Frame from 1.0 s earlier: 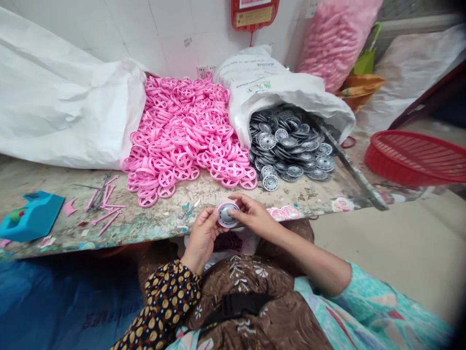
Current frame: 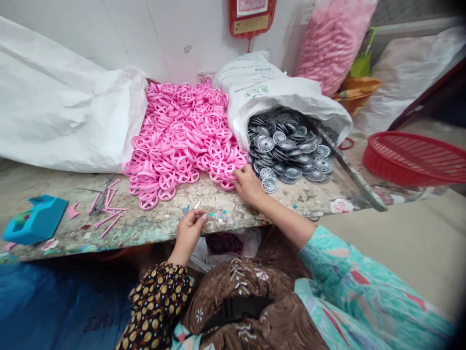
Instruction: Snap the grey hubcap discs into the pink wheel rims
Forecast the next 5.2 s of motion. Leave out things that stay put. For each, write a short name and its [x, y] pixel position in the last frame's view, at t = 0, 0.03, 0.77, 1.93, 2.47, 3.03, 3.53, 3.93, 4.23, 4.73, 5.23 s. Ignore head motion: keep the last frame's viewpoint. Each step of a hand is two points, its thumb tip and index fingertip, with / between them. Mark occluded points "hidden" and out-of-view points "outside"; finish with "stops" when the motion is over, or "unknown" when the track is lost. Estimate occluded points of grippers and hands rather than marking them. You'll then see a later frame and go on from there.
pink wheel rim: [237, 176] [236, 176] [219, 212] [224, 227] hidden hidden hidden hidden hidden hidden hidden
grey hubcap disc: [269, 184] [269, 184] [268, 185] [224, 230] hidden hidden hidden hidden hidden hidden hidden
pink wheel rim: [149, 200] [149, 200] [149, 200] [149, 200] [147, 200] [185, 209] [220, 219] [222, 223] [222, 229] hidden hidden
grey hubcap disc: [267, 174] [267, 174] [267, 174] [267, 174] [267, 174] [267, 176] [222, 218] [223, 225] [221, 230] hidden hidden
pink wheel rim: hidden hidden hidden hidden hidden [153, 209] [153, 209] [153, 209] [153, 209] [155, 208] [206, 217]
left hand: [209, 216]/[205, 214] [209, 216]/[205, 214] [212, 215]/[210, 213] [228, 235]/[222, 226] [147, 201]/[140, 197] [181, 219]/[184, 217] [217, 215]/[216, 216] [222, 224]/[221, 218] [232, 233]/[223, 223] [164, 212]/[158, 207] [204, 224]/[201, 216]
right hand: [232, 180]/[231, 176] [232, 179]/[231, 176] [267, 185]/[268, 177] [225, 224]/[225, 223] [250, 211]/[244, 208] [265, 182]/[269, 169] [227, 228]/[216, 211] [226, 218]/[223, 213] [225, 220]/[224, 220] [238, 245]/[229, 238] [261, 198]/[264, 191]

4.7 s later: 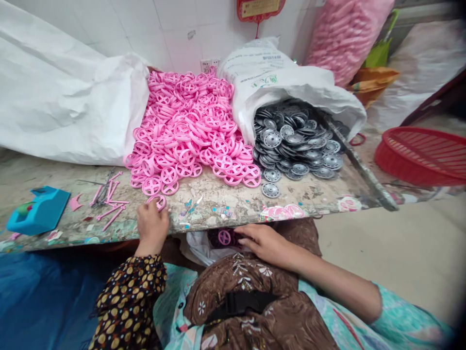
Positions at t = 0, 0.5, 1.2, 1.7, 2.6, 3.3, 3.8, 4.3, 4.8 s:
pink wheel rim: [157, 202] [209, 213] [232, 218] [228, 215] hidden hidden hidden hidden hidden
grey hubcap disc: [270, 190] [268, 190] [233, 209] [229, 217] hidden hidden hidden hidden hidden
pink wheel rim: [151, 186] [151, 186] [151, 186] [151, 186] [151, 186] [150, 188] [148, 190] [190, 206] [222, 217]
grey hubcap disc: [272, 175] [272, 175] [272, 175] [272, 175] [272, 175] [273, 176] [253, 197] [239, 200] [224, 222]
left hand: [166, 207]/[160, 200] [207, 219]/[203, 211] [225, 215]/[222, 208] [226, 215]/[221, 212] [204, 213]/[201, 207] [156, 198]/[154, 199] [156, 190]/[140, 186] [189, 209]/[182, 204] [223, 218]/[217, 212]
right hand: [241, 241]/[232, 234] [265, 194]/[268, 187] [234, 211]/[231, 202] [231, 217]/[227, 208] [249, 213]/[242, 206] [273, 177]/[276, 170] [254, 194]/[255, 188] [242, 198]/[242, 190] [227, 219]/[221, 204]

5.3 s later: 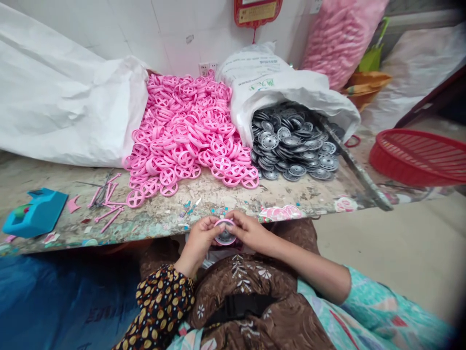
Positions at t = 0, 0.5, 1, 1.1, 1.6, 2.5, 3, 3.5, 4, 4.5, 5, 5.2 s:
pink wheel rim: hidden [249, 180] [232, 206] [232, 208] [230, 208] [228, 212] [227, 212] [231, 215] [231, 223] hidden hidden hidden
grey hubcap disc: hidden hidden [271, 174] [271, 174] [270, 175] [233, 208] [237, 211] [232, 215] [232, 225] hidden hidden hidden
grey hubcap disc: hidden hidden hidden hidden hidden [223, 202] [217, 201] [217, 201] [217, 201] [217, 201] [215, 201] [211, 203]
left hand: [228, 226]/[223, 225] [219, 225]/[218, 221] [226, 211]/[227, 209] [226, 210]/[226, 208] [225, 212]/[222, 209] [224, 209]/[224, 210] [223, 208]/[223, 209] [228, 212]/[227, 209] [236, 231]/[229, 217] [210, 210]/[210, 204] [221, 206]/[209, 196] [214, 205]/[206, 200]
right hand: [226, 226]/[224, 224] [250, 187]/[247, 182] [237, 217]/[233, 217] [242, 211]/[237, 208] [267, 179]/[268, 175] [232, 218]/[229, 203] [237, 217]/[237, 205] [233, 223]/[230, 197] [235, 221]/[231, 213] [242, 228]/[235, 220] [254, 177]/[260, 171] [259, 180]/[264, 170]

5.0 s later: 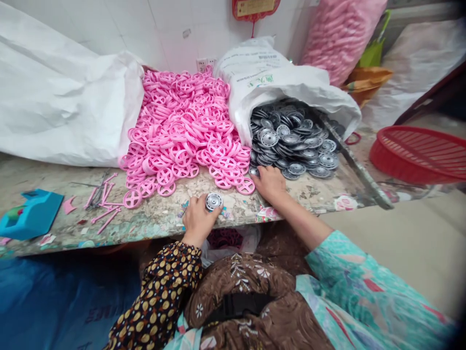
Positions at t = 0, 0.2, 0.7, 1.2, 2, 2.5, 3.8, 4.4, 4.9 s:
pink wheel rim: [246, 185] [246, 185] [244, 189] [245, 194] [229, 226] [222, 215] hidden hidden hidden
grey hubcap disc: [255, 172] [261, 176] [249, 186] [247, 191] [230, 226] [223, 215] hidden hidden hidden
grey hubcap disc: [213, 201] [209, 202] [202, 200] [204, 201] stops
pink wheel rim: hidden hidden hidden hidden hidden hidden [238, 176] [197, 201] [185, 209]
left hand: [220, 206]/[208, 195] [212, 205]/[205, 200] [202, 202]/[192, 191] [201, 204]/[195, 197] [234, 224]/[231, 217] [223, 217]/[225, 209] [204, 209]/[201, 200] [194, 207]/[194, 201] [185, 210]/[176, 203]
right hand: [253, 176]/[259, 170] [258, 179]/[263, 169] [251, 184]/[252, 180] [241, 198]/[251, 188] [231, 220]/[233, 214] [228, 226]/[230, 209] [240, 187]/[237, 186] [226, 210]/[220, 205] [206, 209]/[203, 193]

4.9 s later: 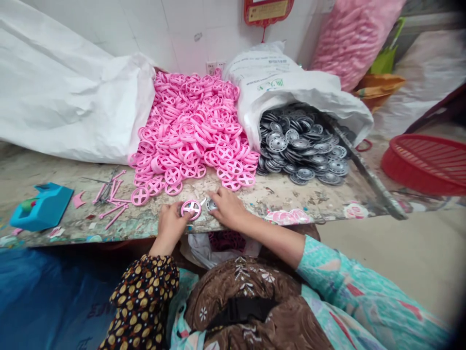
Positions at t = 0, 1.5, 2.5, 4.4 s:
pink wheel rim: [191, 209] [207, 202] stops
left hand: [191, 211]/[181, 203] [208, 206]/[208, 201] [205, 206]/[203, 201] [204, 208]/[201, 201]
right hand: [211, 210]/[209, 194] [276, 201]/[274, 195] [293, 195]/[291, 197] [287, 199]/[285, 204]

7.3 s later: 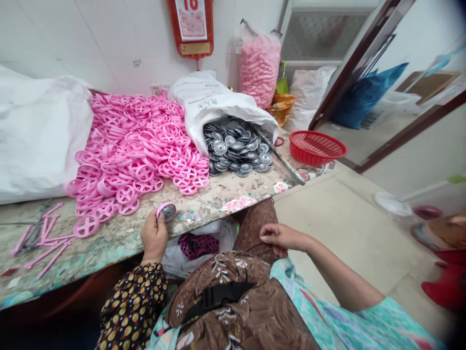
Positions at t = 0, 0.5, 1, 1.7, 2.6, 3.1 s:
grey hubcap disc: [167, 212] [167, 213] [168, 212] [168, 214] [190, 217] [195, 242]
pink wheel rim: [165, 210] [166, 211] [167, 210] [166, 212] [190, 215] [195, 240]
left hand: [162, 214]/[162, 209] [162, 215]/[162, 209] [163, 215]/[162, 209] [161, 213]/[163, 210] [186, 213]/[183, 212] [191, 234]/[190, 238]
right hand: [258, 238]/[262, 238] [253, 234]/[256, 237] [251, 235]/[254, 237] [243, 236]/[247, 238] [191, 211]/[189, 211] [195, 235]/[192, 237]

